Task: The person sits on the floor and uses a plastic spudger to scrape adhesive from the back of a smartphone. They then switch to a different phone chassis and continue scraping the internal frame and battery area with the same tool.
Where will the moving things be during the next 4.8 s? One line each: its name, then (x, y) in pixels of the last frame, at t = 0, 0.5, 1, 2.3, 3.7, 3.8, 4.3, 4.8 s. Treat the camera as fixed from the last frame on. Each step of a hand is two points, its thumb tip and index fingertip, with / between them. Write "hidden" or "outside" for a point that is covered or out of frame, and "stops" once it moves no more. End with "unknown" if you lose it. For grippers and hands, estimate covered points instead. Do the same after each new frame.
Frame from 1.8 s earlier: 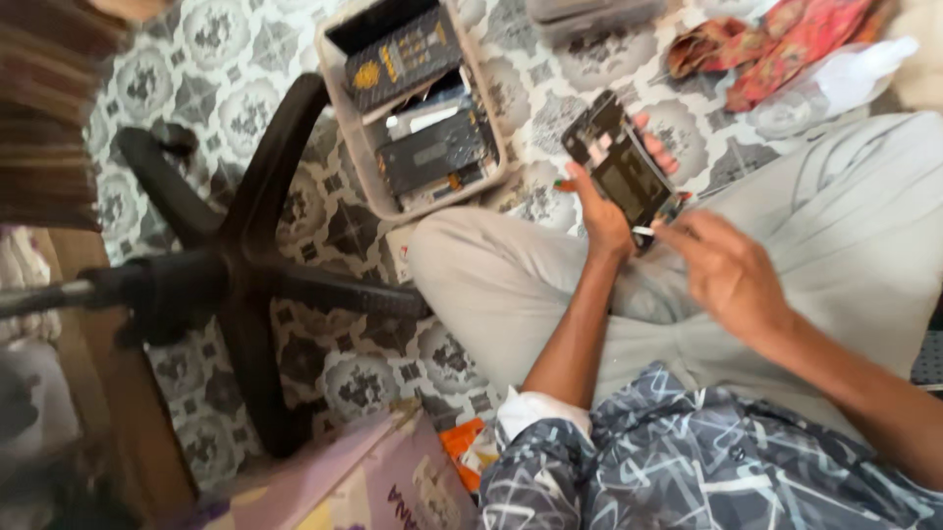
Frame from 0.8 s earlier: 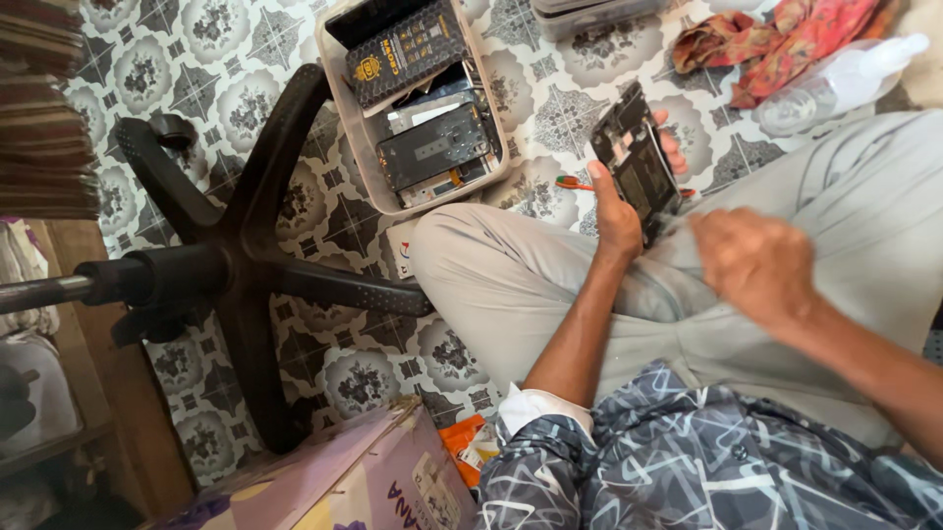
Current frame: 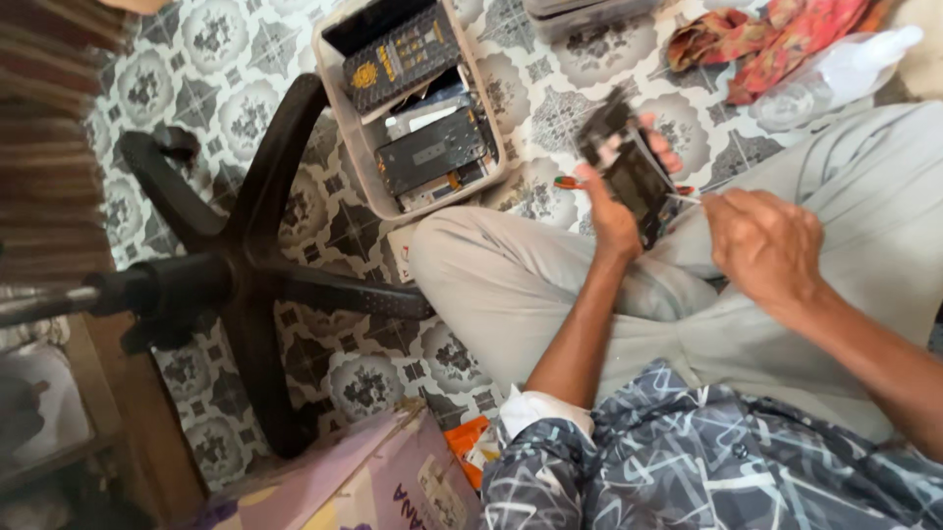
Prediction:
black opened smartphone chassis: (629, 166) (626, 169) (630, 166) (642, 174) (627, 176) (633, 169) (639, 188) (639, 169)
thin white plastic spudger: (687, 199) (689, 194) (696, 198) hidden (638, 239) (646, 228) (632, 185) (637, 173)
left hand: (567, 175)/(639, 127) (567, 170)/(639, 129) (571, 165)/(640, 132) (596, 165)/(652, 137) (573, 149)/(660, 128) (575, 147)/(663, 127) (590, 166)/(649, 138) (597, 160)/(654, 152)
right hand: (697, 230)/(702, 244) (720, 214)/(712, 205) (715, 222)/(707, 207) (683, 175)/(677, 181) (681, 240)/(662, 223) (684, 245)/(663, 224) (670, 207)/(658, 197) (668, 188)/(666, 189)

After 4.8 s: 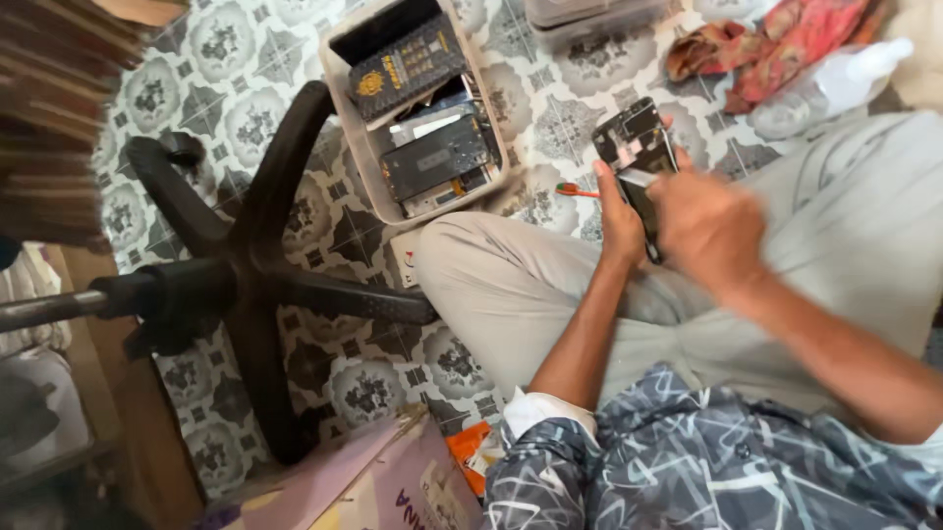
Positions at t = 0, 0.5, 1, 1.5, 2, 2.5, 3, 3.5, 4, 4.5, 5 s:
thin white plastic spudger: (638, 177) (678, 156) (628, 189) (679, 154) (657, 165) (631, 186) (640, 183) (671, 154) (668, 148) stops
left hand: (599, 165)/(656, 157) (596, 175)/(631, 148) (600, 171)/(663, 142) (598, 166)/(650, 147) (596, 171)/(645, 145) (600, 171)/(659, 145) (607, 172)/(660, 149) (592, 172)/(643, 151) (591, 166)/(649, 150) (588, 171)/(631, 149) (597, 166)/(644, 144)
right hand: (669, 192)/(667, 192) (682, 178)/(677, 190) (675, 186)/(675, 195) (681, 176)/(677, 188) (682, 184)/(678, 194) (673, 182)/(667, 191) (681, 181)/(670, 176) (690, 157)/(687, 167) (690, 167)/(689, 164) (692, 162)/(688, 157) (703, 161)/(695, 148)

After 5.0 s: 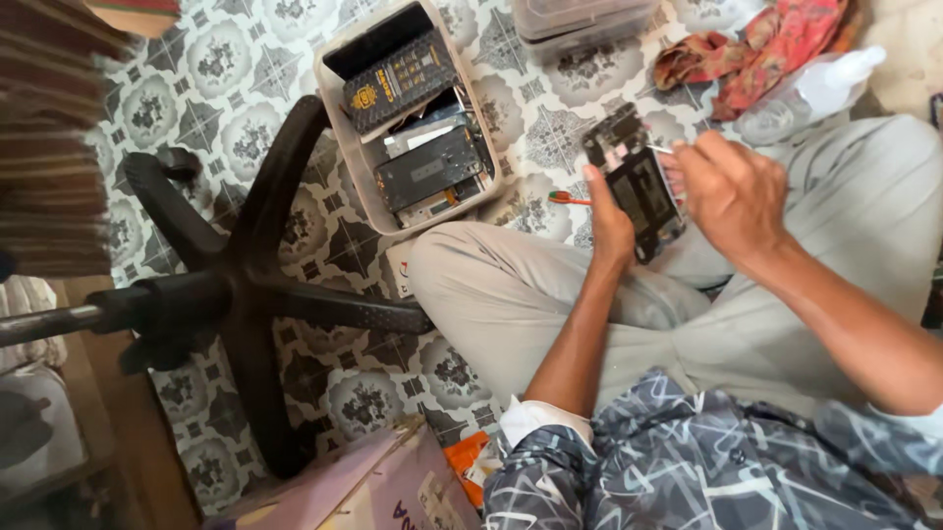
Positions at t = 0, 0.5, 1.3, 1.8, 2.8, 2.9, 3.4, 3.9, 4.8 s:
black opened smartphone chassis: (634, 183) (631, 181) (613, 174) (615, 179) (614, 177) (612, 171) (615, 183) (644, 185) (628, 172)
thin white plastic spudger: (660, 149) (683, 197) (667, 211) (638, 241) (677, 207) (673, 201) (669, 196) (671, 156) (627, 177)
left hand: (586, 169)/(632, 147) (573, 163)/(636, 130) (553, 177)/(617, 127) (557, 179)/(620, 124) (554, 175)/(625, 136) (554, 171)/(613, 129) (560, 171)/(619, 142) (592, 173)/(644, 153) (586, 176)/(646, 151)
right hand: (689, 163)/(680, 150) (697, 212)/(689, 205) (688, 228)/(677, 223) (680, 243)/(670, 243) (712, 220)/(699, 206) (702, 219)/(688, 204) (693, 206)/(681, 194) (696, 177)/(690, 176) (662, 188)/(652, 182)

